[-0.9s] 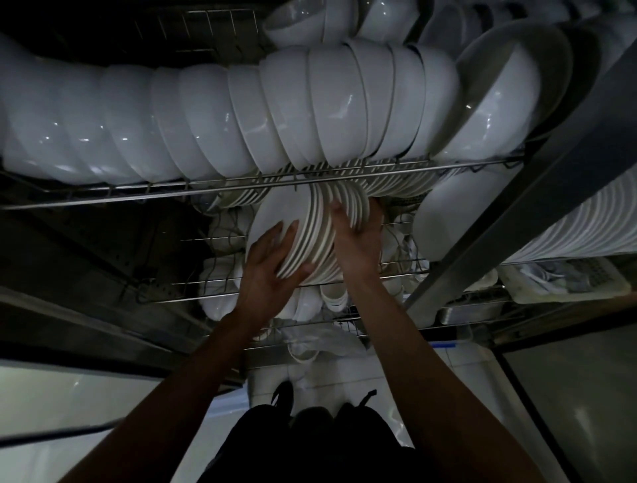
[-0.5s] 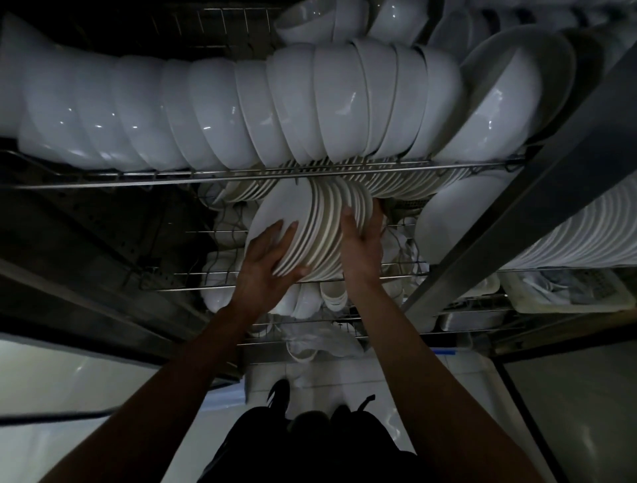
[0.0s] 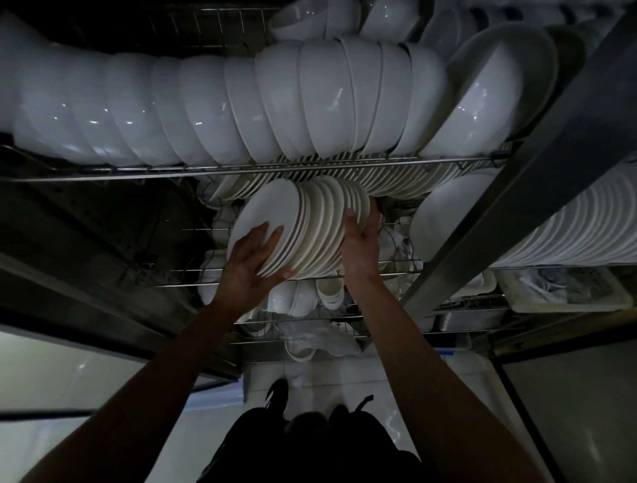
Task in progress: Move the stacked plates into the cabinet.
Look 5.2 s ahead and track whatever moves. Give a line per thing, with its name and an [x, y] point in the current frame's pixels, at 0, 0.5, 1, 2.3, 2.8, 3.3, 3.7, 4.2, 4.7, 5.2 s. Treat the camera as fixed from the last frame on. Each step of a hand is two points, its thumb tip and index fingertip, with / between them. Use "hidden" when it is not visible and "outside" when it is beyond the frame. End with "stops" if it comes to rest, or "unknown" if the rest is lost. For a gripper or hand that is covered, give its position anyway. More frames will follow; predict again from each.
stack of small white plates: [301, 227] [297, 227] [294, 225] [304, 223] [329, 218] [331, 216] [329, 218] [325, 218] [330, 216] [336, 218]
left hand: [288, 267]/[276, 231] [283, 269]/[272, 231] [282, 265]/[273, 231] [293, 267]/[294, 215] [323, 262]/[318, 208] [323, 265]/[319, 208] [322, 261]/[320, 205] [320, 261]/[317, 208] [326, 255]/[319, 202] [337, 255]/[333, 202]
right hand: [350, 209]/[372, 199] [344, 208]/[370, 198] [309, 225]/[358, 207] [315, 223]/[369, 202] [335, 217]/[391, 194] [338, 216]/[394, 193] [333, 218]/[390, 195] [332, 223]/[390, 196] [335, 222]/[392, 194] [346, 218]/[399, 193]

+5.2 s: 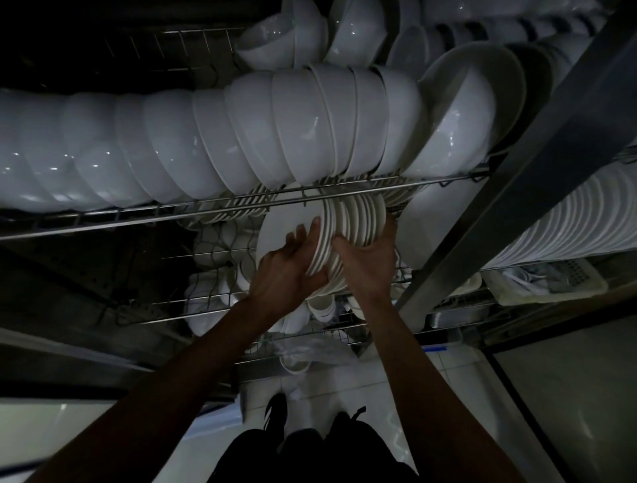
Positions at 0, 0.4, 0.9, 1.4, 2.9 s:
stack of small white plates: [321, 237] [323, 238] [314, 242] [312, 244] [311, 250]
left hand: [325, 274]/[317, 221] [320, 283]/[312, 236] [309, 291]/[306, 245] [309, 286]/[295, 249] [311, 276]/[296, 245]
right hand: [331, 237]/[382, 207] [332, 241]/[387, 212] [329, 242]/[376, 222] [335, 243]/[378, 222] [352, 250]/[370, 224]

